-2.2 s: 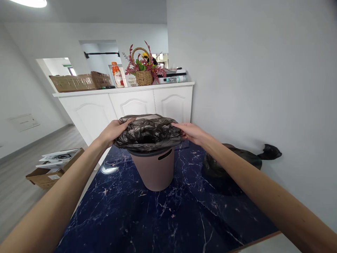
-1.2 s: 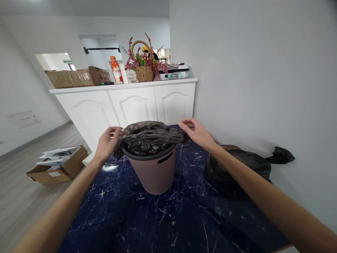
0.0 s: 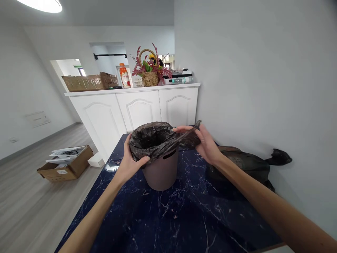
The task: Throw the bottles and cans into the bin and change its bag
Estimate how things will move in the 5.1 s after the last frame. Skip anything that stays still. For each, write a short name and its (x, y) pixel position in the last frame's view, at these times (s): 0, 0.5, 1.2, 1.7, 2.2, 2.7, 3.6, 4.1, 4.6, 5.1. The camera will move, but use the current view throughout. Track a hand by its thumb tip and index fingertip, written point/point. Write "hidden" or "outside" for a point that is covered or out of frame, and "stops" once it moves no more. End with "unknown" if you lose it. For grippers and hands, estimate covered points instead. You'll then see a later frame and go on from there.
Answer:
mauve plastic bin: (160, 171) (162, 180) (166, 161) (199, 146) stops
black bin liner: (157, 141) (158, 148) (162, 134) (204, 125) (209, 124) stops
left hand: (150, 155)/(132, 134) (155, 173)/(141, 146) (146, 179)/(142, 168) (145, 178)/(144, 171) (145, 178)/(145, 172) stops
right hand: (195, 129)/(176, 132) (200, 170)/(188, 171) (164, 144)/(168, 140) (198, 127)/(203, 127) (176, 162)/(172, 155) (175, 172)/(172, 165) stops

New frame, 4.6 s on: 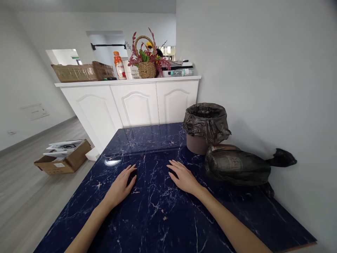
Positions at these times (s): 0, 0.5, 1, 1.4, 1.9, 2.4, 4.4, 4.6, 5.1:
black trash bag: (239, 167) (239, 167) (239, 167) (239, 167) (239, 167) (239, 167) (238, 167) (232, 168) (180, 166)
right hand: (169, 173)/(166, 165) (169, 173)/(165, 166) (168, 174)/(164, 166) (168, 174)/(164, 163) (168, 173)/(165, 165) (168, 173)/(165, 165) (273, 165)/(271, 156) (257, 165)/(250, 159) (185, 190)/(180, 168)

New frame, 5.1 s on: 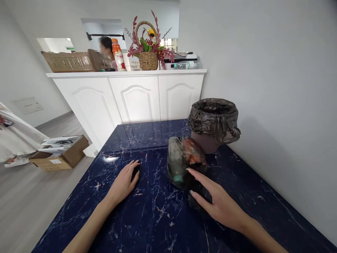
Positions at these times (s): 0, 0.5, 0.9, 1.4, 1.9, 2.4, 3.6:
black trash bag: (186, 165) (174, 164) (165, 162) (166, 165) (158, 160) (160, 162) (155, 169)
left hand: (140, 173)/(141, 165) (150, 178)/(153, 171) (151, 178)/(155, 171) (148, 177)/(150, 175) (133, 166)/(130, 164) (146, 175)/(150, 175) (146, 185)/(149, 197)
right hand: (194, 193)/(188, 169) (180, 180)/(175, 174) (170, 185)/(170, 187) (169, 185)/(175, 190) (181, 170)/(184, 176) (170, 188)/(168, 189) (184, 179)/(183, 181)

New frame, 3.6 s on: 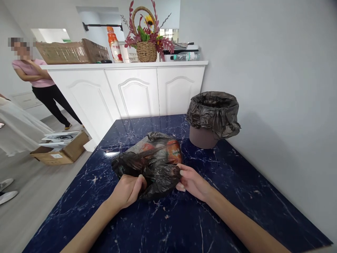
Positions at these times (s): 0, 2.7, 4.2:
black trash bag: (151, 164) (149, 185) (151, 172)
left hand: (141, 180)/(144, 191) (75, 172)/(41, 168) (172, 176)/(170, 167)
right hand: (179, 173)/(178, 176) (189, 160)/(188, 163) (172, 169)/(172, 174)

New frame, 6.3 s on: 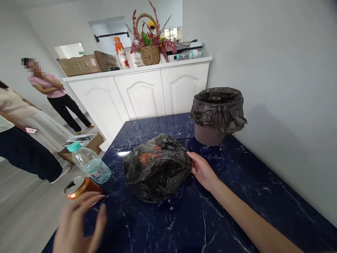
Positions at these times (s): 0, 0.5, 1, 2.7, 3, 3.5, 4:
black trash bag: (158, 167) (158, 164) (163, 163) (161, 164) (162, 163) (158, 159) (161, 162)
orange soda can: (149, 155) (150, 156) (151, 157) (63, 217) stops
right hand: (188, 152)/(189, 158) (188, 153)/(189, 158) (192, 149)/(194, 156) (193, 149)/(194, 153) stops

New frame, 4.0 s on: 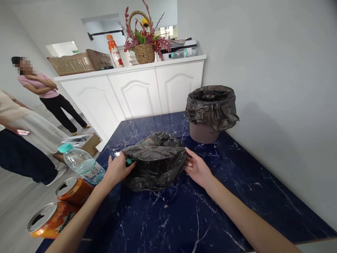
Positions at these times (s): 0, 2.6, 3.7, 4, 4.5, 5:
black trash bag: (155, 162) (166, 177) (196, 195) (204, 192) (214, 195) (227, 203)
clear water bottle with teal cap: (129, 162) (100, 166) (101, 163) stops
left hand: (136, 161)/(129, 158) (111, 162)/(102, 150) (167, 191)/(171, 172) (166, 178)/(173, 167) (164, 191)/(169, 170) (169, 208)/(175, 186)
right hand: (186, 149)/(186, 152) (199, 150)/(205, 145) unknown

